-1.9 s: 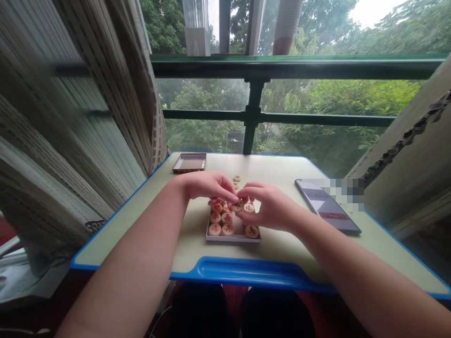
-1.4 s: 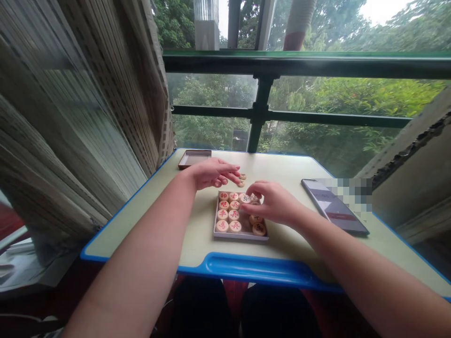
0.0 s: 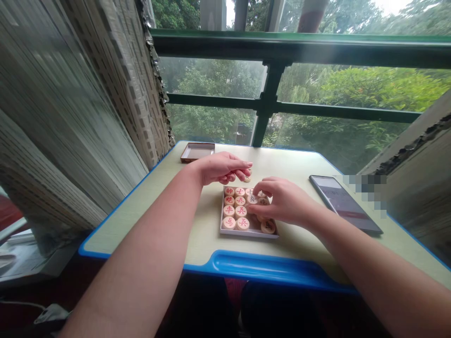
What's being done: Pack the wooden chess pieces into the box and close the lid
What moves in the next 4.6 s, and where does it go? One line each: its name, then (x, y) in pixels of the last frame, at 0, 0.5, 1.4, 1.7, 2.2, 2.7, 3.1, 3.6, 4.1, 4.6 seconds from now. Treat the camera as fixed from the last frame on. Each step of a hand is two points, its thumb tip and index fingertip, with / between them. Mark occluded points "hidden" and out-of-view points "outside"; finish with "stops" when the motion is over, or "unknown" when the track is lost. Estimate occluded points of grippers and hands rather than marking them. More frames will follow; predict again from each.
round wooden piece with black character: hidden (275, 187) hidden hidden (261, 183) (264, 193) (253, 197) (253, 197) (253, 198) (250, 193)
round wooden piece with black character: hidden hidden hidden hidden hidden (250, 169) (250, 169) (253, 169) (252, 171) (254, 177)
left hand: (256, 166)/(250, 175) (251, 198)/(251, 196) (254, 209)/(249, 211) (254, 208)/(249, 209) (262, 177)/(251, 182) (252, 164)/(244, 168) (254, 166)/(247, 170) (257, 167)/(249, 170) (255, 169)/(249, 172) (257, 174)/(246, 176)
right hand: (249, 206)/(255, 199) (268, 171)/(271, 177) (273, 169)/(276, 178) (274, 169)/(276, 178) (259, 187)/(266, 184) (260, 193)/(258, 195) (251, 204)/(255, 207) (255, 204)/(253, 206) (253, 205)/(252, 206) (260, 182)/(263, 181)

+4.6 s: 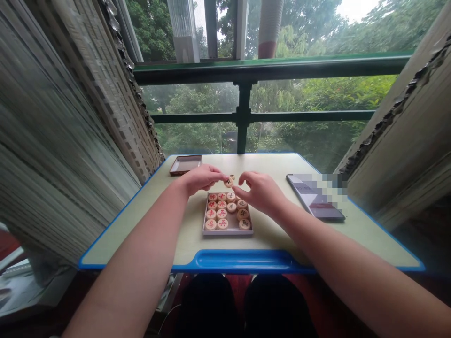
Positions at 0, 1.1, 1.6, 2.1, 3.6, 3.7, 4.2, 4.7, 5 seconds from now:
round wooden piece with black character: (229, 182) (237, 198) (237, 200) (237, 199) (249, 188) (250, 187) hidden hidden hidden
left hand: (231, 179)/(223, 182) (225, 171)/(223, 178) (226, 170)/(224, 177) (225, 176)/(227, 179) (228, 186)/(232, 184) (227, 185)/(232, 184) (230, 184)/(231, 178) stops
right hand: (234, 186)/(238, 184) (230, 205)/(233, 198) (230, 206)/(235, 201) (230, 205)/(232, 203) (250, 189)/(243, 187) (251, 189)/(246, 186) (236, 208)/(230, 204) (236, 215)/(228, 213) (235, 214)/(229, 214)

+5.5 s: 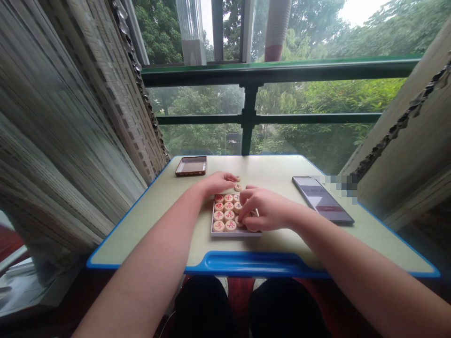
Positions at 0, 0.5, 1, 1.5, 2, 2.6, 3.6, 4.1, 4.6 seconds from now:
open box of chess pieces: (236, 216) (236, 216) (237, 216) (240, 204) (241, 199) stops
round wooden piece with black character: (240, 218) (242, 218) (245, 203) (245, 203) (245, 203) (245, 203) hidden hidden hidden
round wooden chess piece: (237, 187) (237, 187) (235, 185) (219, 178) (217, 173) (243, 179) (245, 196) (245, 197) (245, 201)
left hand: (238, 185)/(240, 182) (238, 186)/(240, 184) (233, 186)/(241, 184) (224, 181)/(222, 180) (223, 175)/(221, 169) (244, 183)/(245, 170) (228, 176)/(229, 174) (234, 177)/(231, 178) (237, 175)/(233, 183)
right hand: (246, 219)/(241, 226) (245, 214)/(243, 221) (250, 242)/(231, 191) (250, 226)/(236, 182) (251, 218)/(242, 173) (247, 183)/(244, 181) (244, 200)/(241, 199) (244, 199)/(240, 199) (247, 184)/(248, 177)

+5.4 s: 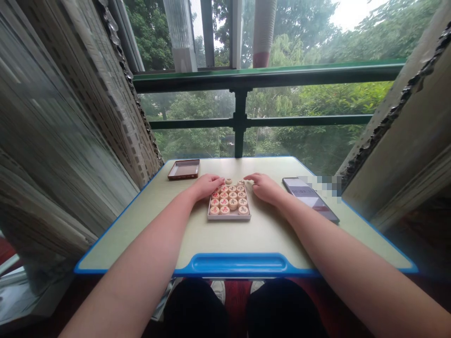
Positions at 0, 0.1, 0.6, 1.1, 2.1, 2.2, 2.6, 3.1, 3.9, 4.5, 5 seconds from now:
left hand: (226, 178)/(225, 186) (227, 178)/(224, 186) (227, 178)/(224, 186) (227, 175)/(225, 184) (226, 189)/(234, 193) (226, 190)/(234, 194) (227, 188)/(236, 192) (227, 191)/(234, 196) (230, 195)/(235, 198) (234, 202)/(234, 203) (236, 204)/(234, 202)

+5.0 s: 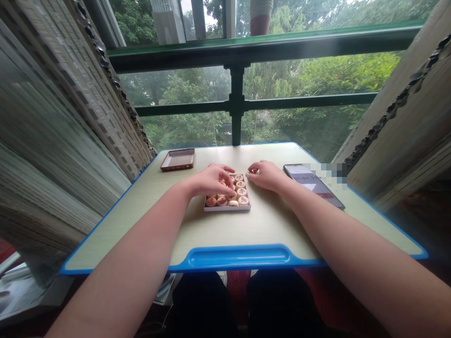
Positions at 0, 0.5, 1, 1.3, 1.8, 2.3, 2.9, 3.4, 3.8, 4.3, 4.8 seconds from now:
round wooden piece with black character: hidden (249, 167) (241, 168) (249, 163) (233, 181) (232, 181) (232, 184) (230, 188) (228, 190) stops
round wooden chess piece: hidden (225, 168) (222, 163) (216, 164) stops
left hand: (234, 195)/(232, 192) (228, 165)/(224, 166) (223, 160)/(220, 160) (217, 160)/(222, 161) stops
right hand: (248, 174)/(248, 172) (250, 164)/(246, 163) (246, 167)/(236, 165) (247, 160)/(250, 165) (234, 182)/(231, 183) (231, 185)/(232, 183) (228, 186)/(232, 183) (230, 190)/(234, 188) (230, 191)/(237, 191) (231, 190)/(232, 191) (232, 180)/(228, 175)

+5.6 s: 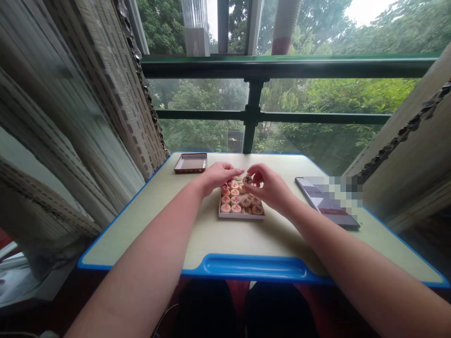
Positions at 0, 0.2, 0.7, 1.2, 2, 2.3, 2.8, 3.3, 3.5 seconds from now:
round wooden chess piece: (247, 179) (249, 181) (244, 180) (245, 179) (246, 182) (245, 191) stops
left hand: (244, 174)/(234, 176) (246, 180)/(237, 177) (245, 176)/(237, 174) (246, 182)/(235, 178) (249, 180)/(236, 178) (237, 156)/(229, 169) (242, 161)/(233, 172) (242, 161)/(232, 171) (244, 165)/(233, 172)
right hand: (245, 187)/(248, 176) (244, 187)/(249, 177) (245, 184)/(246, 179) (248, 185)/(243, 180) (245, 186)/(245, 181) (243, 192)/(243, 187) (241, 194)/(243, 191) (248, 193)/(244, 197) (250, 194)/(245, 201)

